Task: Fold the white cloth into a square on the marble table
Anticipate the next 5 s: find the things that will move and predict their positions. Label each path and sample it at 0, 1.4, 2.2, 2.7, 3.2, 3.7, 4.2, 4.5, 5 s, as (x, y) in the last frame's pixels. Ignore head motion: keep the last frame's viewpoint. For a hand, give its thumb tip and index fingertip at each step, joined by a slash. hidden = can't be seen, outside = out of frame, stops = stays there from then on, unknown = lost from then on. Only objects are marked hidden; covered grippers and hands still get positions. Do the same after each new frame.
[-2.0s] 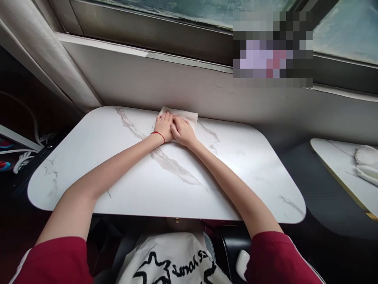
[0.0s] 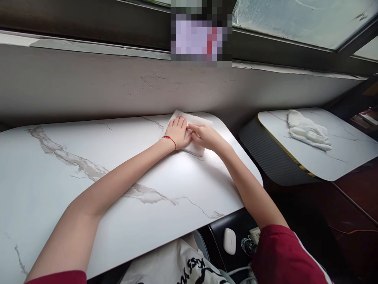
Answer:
folded white cloth: (190, 133) (202, 131) (204, 128) (205, 127) (208, 129) (223, 153) (245, 189) (214, 177) (178, 139)
left hand: (190, 134)/(186, 121) (192, 130)/(190, 128) (191, 132)/(189, 127) (192, 135)/(192, 123) (194, 138)/(194, 125) (208, 166)/(209, 148) (218, 198)/(223, 176) (197, 196)/(203, 175) (161, 157)/(164, 142)
right hand: (194, 132)/(186, 132) (194, 131)/(192, 124) (191, 128)/(194, 117) (196, 126)/(198, 117) (200, 128)/(201, 122) (215, 152)/(216, 145) (231, 187)/(234, 172) (211, 189)/(209, 166) (169, 150)/(172, 132)

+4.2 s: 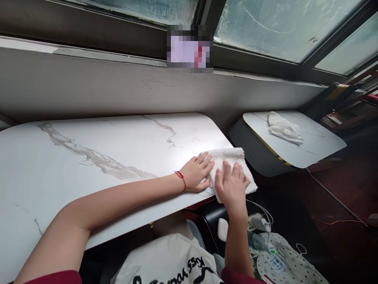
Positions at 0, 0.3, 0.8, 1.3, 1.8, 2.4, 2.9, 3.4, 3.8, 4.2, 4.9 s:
folded white cloth: (230, 173) (205, 163) (174, 134) (160, 129) (162, 184) (160, 190) (142, 136) (126, 128) (121, 128) (118, 139) (93, 217)
left hand: (209, 181)/(213, 164) (191, 179)/(196, 163) (160, 149)/(162, 136) (148, 138)/(148, 134) (156, 159)/(145, 160) (175, 200)/(154, 173) (149, 141)/(135, 127) (130, 133)/(118, 122) (126, 134)/(110, 122) (120, 148)/(106, 135) (90, 229)/(74, 203)
right hand: (219, 171)/(222, 161) (203, 173)/(201, 155) (166, 143)/(168, 128) (158, 136)/(158, 126) (170, 168)/(164, 174) (167, 178)/(160, 182) (151, 151)/(145, 138) (133, 142)/(126, 132) (129, 141)/(122, 132) (123, 149)/(121, 146) (81, 234)/(88, 227)

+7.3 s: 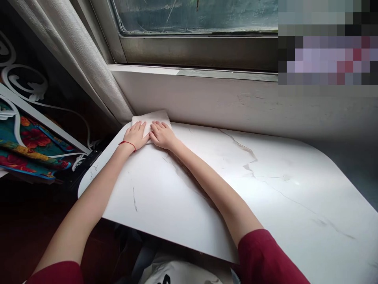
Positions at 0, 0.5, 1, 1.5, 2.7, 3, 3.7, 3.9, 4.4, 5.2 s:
folded white cloth: (150, 126) (145, 132) (113, 173) (108, 176) (160, 128) (162, 131) (169, 186) (173, 199) (177, 189) (196, 136)
left hand: (149, 133)/(145, 123) (145, 136)/(139, 134) (109, 184)/(108, 173) unknown
right hand: (151, 134)/(152, 128) (147, 139)/(146, 134) (108, 195)/(111, 178) (111, 197)/(111, 177) (158, 139)/(159, 130) (156, 143)/(159, 134) (151, 215)/(161, 196) (154, 230)/(162, 210) (153, 222)/(166, 198) (190, 150)/(193, 141)

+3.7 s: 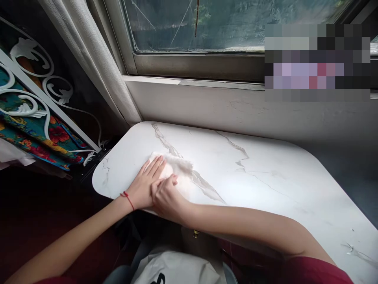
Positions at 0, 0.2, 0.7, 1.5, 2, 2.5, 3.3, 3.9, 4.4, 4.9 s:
folded white cloth: (169, 175) (172, 186) (176, 178) (195, 136) (196, 135) (198, 148) (219, 202) (228, 150) (228, 139) (226, 139)
left hand: (163, 184)/(169, 168) (166, 196)/(172, 178) (169, 187)/(176, 170) (193, 138)/(190, 127) (197, 137)/(193, 126) (204, 147)/(196, 132) (221, 206)/(217, 173) (229, 152)/(225, 134) (229, 139)/(223, 126) (229, 139)/(223, 127)
right hand: (153, 197)/(162, 183) (155, 209)/(162, 194) (155, 204)/(166, 185) (189, 147)/(192, 140) (192, 146)/(194, 133) (207, 144)/(199, 144) (224, 202)/(214, 191) (231, 148)/(222, 141) (230, 136)/(221, 131) (231, 137)/(221, 131)

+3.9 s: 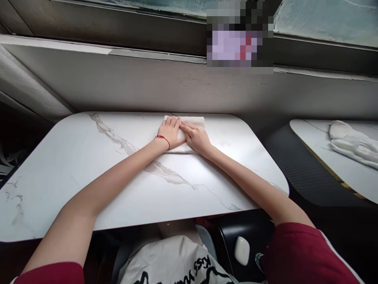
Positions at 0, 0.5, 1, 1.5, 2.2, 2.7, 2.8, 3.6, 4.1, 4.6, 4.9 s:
folded white cloth: (184, 134) (182, 123) (181, 123) (181, 123) (181, 124) (194, 146) (200, 153) (219, 165) (221, 133) (229, 122) (234, 122)
left hand: (184, 135)/(178, 119) (183, 123)/(176, 111) (183, 123)/(175, 111) (183, 123)/(175, 112) (183, 125)/(178, 114) (199, 148)/(192, 137) (205, 156)/(197, 143) (221, 168)/(214, 150) (221, 134)/(216, 123) (232, 123)/(225, 115) (238, 123)/(230, 116)
right hand: (186, 131)/(177, 126) (183, 120)/(175, 116) (184, 120)/(174, 116) (184, 120)/(175, 116) (185, 122)/(176, 119) (202, 146)/(189, 139) (207, 155)/(194, 146) (224, 165)/(213, 156) (225, 132)/(216, 126) (233, 121)/(225, 116) (238, 120)/(231, 117)

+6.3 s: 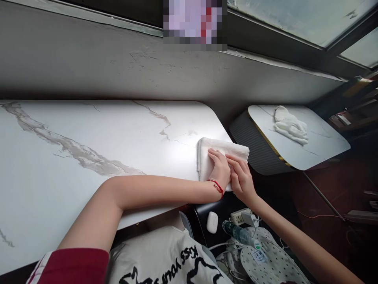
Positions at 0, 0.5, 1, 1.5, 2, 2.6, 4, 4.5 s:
folded white cloth: (223, 162) (210, 137) (175, 115) (177, 114) (177, 149) (167, 181) (122, 119) (117, 120)
left hand: (225, 165)/(220, 152) (212, 142)/(208, 127) (178, 116)/(171, 106) (175, 119)/(171, 106) (177, 151)/(177, 134) (182, 185)/(174, 157) (99, 111)/(97, 114) (99, 115)/(99, 109)
right hand: (232, 170)/(222, 157) (209, 145)/(206, 130) (172, 117)/(171, 109) (173, 119)/(172, 112) (175, 124)/(170, 124) (167, 137)/(159, 141) (113, 124)/(113, 107) (111, 123)/(105, 105)

